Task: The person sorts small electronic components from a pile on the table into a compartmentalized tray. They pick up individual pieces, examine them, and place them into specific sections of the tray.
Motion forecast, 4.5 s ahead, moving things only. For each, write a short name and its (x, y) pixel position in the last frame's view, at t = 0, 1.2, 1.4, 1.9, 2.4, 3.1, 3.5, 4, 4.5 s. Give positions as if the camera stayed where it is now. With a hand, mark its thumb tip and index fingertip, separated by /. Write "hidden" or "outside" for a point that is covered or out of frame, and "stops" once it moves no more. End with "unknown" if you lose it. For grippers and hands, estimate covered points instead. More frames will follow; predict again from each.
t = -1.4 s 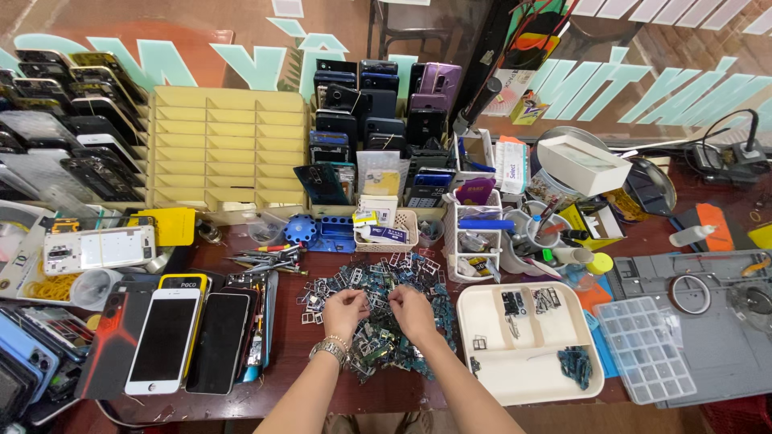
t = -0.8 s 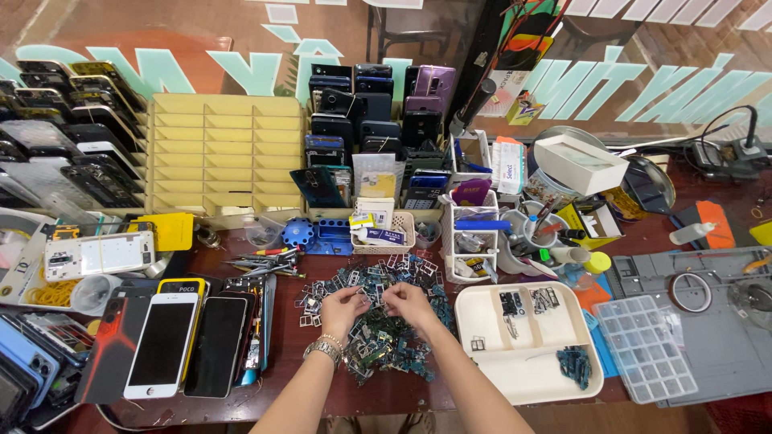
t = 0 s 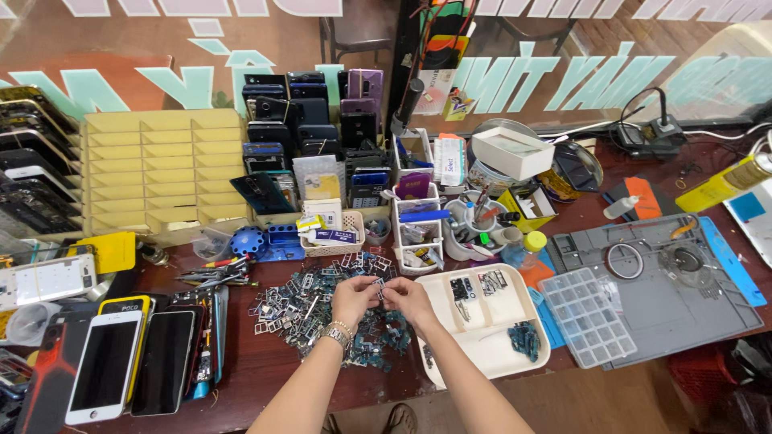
silver SIM tray: (381, 289) (488, 278) (489, 280) (489, 278) (489, 278) hidden hidden hidden hidden
left hand: (377, 286)/(378, 281) (484, 284)/(482, 281) (484, 285)/(484, 283) (461, 278)/(462, 273) (370, 292)/(368, 287) (328, 299)/(324, 293) (325, 302)/(317, 295) (317, 311)/(312, 304) (319, 321)/(308, 305)
right hand: (385, 290)/(384, 290) (495, 285)/(495, 286) (495, 288)/(496, 287) (464, 280)/(465, 278) (382, 300)/(383, 291) (338, 319)/(335, 301) (335, 316)/(337, 301) (332, 327)/(337, 302) (334, 328)/(333, 304)

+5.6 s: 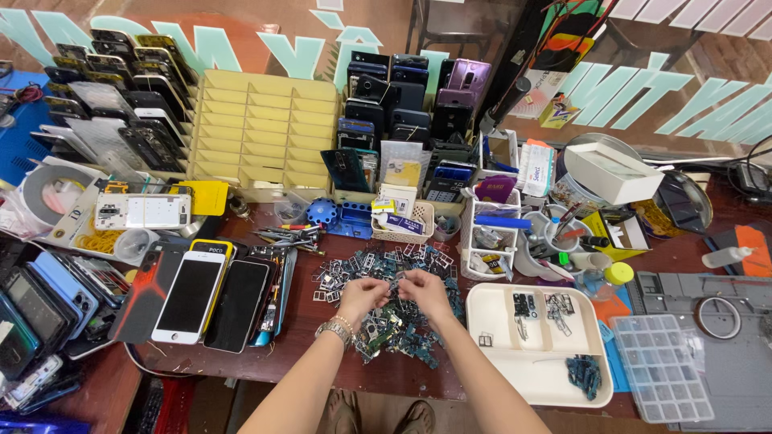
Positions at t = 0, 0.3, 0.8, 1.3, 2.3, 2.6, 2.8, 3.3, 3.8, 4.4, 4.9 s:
small black phone part: (394, 283) (400, 283) (394, 285) (424, 280) (523, 307) (528, 301) (521, 300) (526, 299) (526, 299) (526, 299) hidden
small metal strip: hidden hidden hidden hidden hidden hidden hidden hidden hidden (436, 305) (456, 312)
left hand: (386, 286)/(388, 287) (383, 283)/(387, 285) (385, 285)/(388, 286) (395, 283)/(393, 273) (513, 306)/(513, 299) (513, 315)/(513, 303) (511, 317)/(510, 303) (506, 308)/(512, 306) (392, 278)/(398, 281) (399, 297)/(400, 296) (456, 303)/(456, 304)
right hand: (402, 281)/(399, 277) (421, 275)/(414, 275) (403, 281)/(397, 276) (427, 285)/(423, 279) (536, 317)/(534, 315) (539, 310)/(543, 303) (535, 308)/(537, 302) (526, 301)/(523, 302) (424, 316)/(427, 310) (436, 302)/(439, 305) (459, 317)/(458, 312)

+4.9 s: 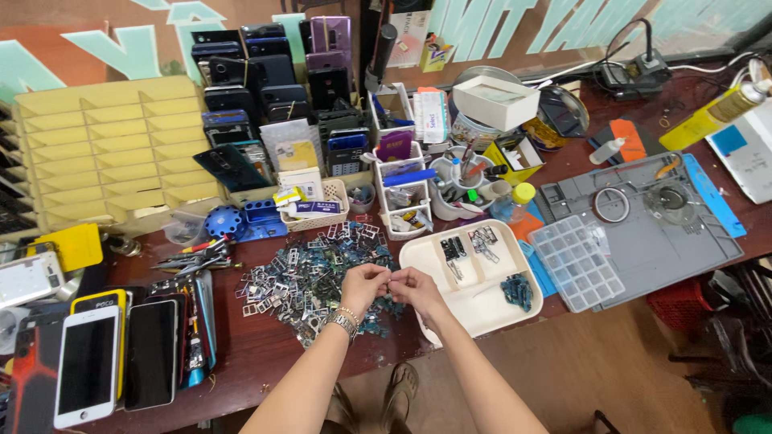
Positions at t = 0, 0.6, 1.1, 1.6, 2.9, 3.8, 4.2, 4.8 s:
black phone speaker module: hidden hidden hidden hidden (386, 295) (423, 319) (426, 321) (431, 324)
small metal strip: (390, 281) (455, 269) stops
left hand: (388, 273)/(389, 273) (442, 286)/(449, 274) (407, 271)/(412, 266) (299, 293)/(298, 290) (380, 281)/(380, 279) (402, 293)/(410, 288) (375, 298)/(376, 293) (337, 327)/(328, 318)
right hand: (394, 285)/(392, 280) (461, 277)/(464, 265) (416, 268)/(419, 264) (346, 302)/(344, 295) (394, 297)/(392, 295) (430, 317)/(434, 306) (384, 289)/(381, 289) (352, 307)/(350, 300)

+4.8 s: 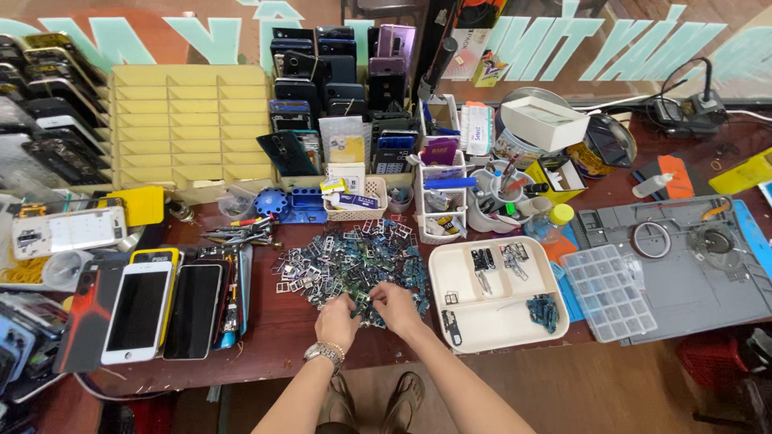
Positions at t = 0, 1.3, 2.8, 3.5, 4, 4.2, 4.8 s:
green circuit board strip: (361, 301) (342, 295) (483, 313) stops
silver SIM tray: hidden hidden hidden hidden hidden (364, 282) (429, 269)
left hand: (358, 318)/(352, 308) (337, 293)/(340, 288) (385, 279)/(385, 278) (349, 298)/(347, 295) (360, 296)/(352, 295) (359, 280)/(360, 280) (415, 276)/(416, 270)
right hand: (375, 302)/(374, 295) (350, 287)/(354, 286) (407, 290)/(408, 282) (371, 290)/(374, 284) (385, 289)/(385, 287) (384, 285)/(384, 282) (429, 276)/(426, 276)

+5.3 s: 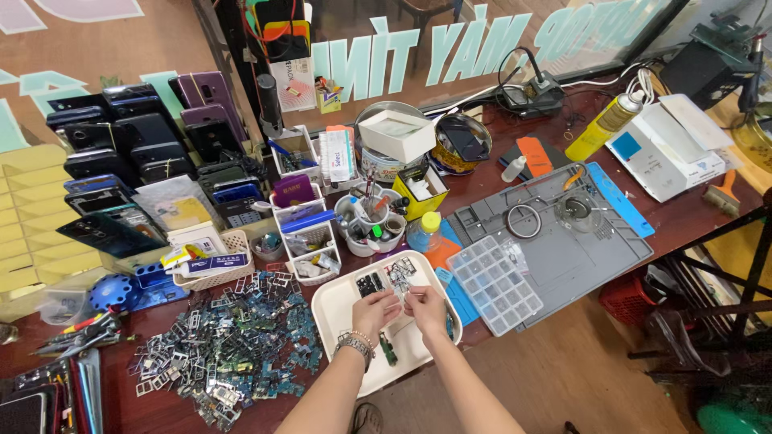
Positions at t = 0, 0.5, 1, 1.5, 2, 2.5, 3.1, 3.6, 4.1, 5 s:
dark SIM tray: hidden hidden hidden hidden hidden (271, 337) (330, 314) (388, 292) (396, 275) (402, 276)
dark SIM tray: hidden hidden hidden hidden hidden (279, 336) (342, 314) (414, 284) (407, 271) (409, 272)
left hand: (389, 298)/(392, 292) (397, 294)/(396, 285) (317, 313)/(322, 306) (251, 352)/(253, 346) (266, 353)/(255, 352) (272, 344)/(274, 340) (331, 326)/(332, 321) (390, 296)/(387, 299) (389, 281)/(386, 277) (254, 348)/(251, 336)
right hand: (408, 295)/(410, 293) (422, 283)/(422, 279) (327, 314)/(329, 311) (279, 349)/(289, 339) (285, 351)/(293, 348) (285, 340)/(285, 337) (343, 324)/(341, 321) (414, 293)/(416, 286) (412, 280)/(414, 269) (304, 324)/(308, 324)

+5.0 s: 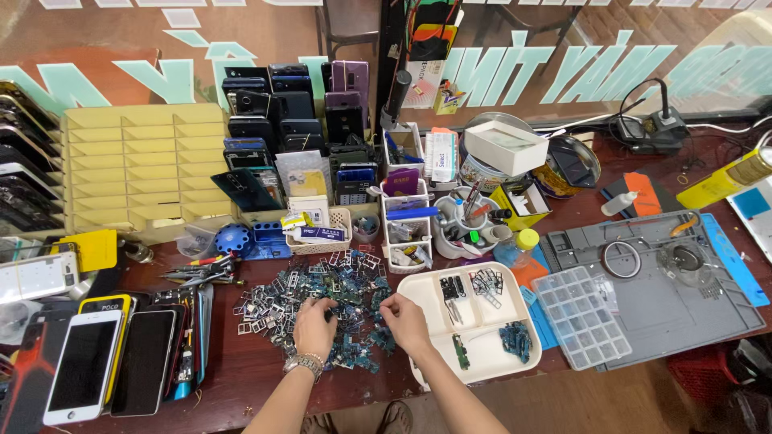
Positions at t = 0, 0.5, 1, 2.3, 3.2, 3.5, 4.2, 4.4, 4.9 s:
small blue circuit board: hidden hidden hidden (327, 298) (434, 319) (493, 342) (501, 336) (504, 338) (511, 342)
small blue circuit board: hidden hidden hidden (352, 289) (443, 314) (513, 332) stops
left hand: (333, 318)/(332, 306) (332, 312)/(335, 300) (339, 314)/(339, 312) (330, 304)/(331, 297) (429, 324)/(429, 321) (485, 346)/(483, 341) (488, 345)/(484, 343) (484, 331)/(481, 331) (418, 314)/(421, 311)
right hand: (382, 308)/(385, 308) (367, 315)/(367, 310) (359, 319)/(366, 311) (352, 297)/(356, 288) (449, 320)/(445, 315) (516, 341)/(517, 336) (514, 346)/(518, 337) (497, 333)/(498, 328) (428, 312)/(428, 310)

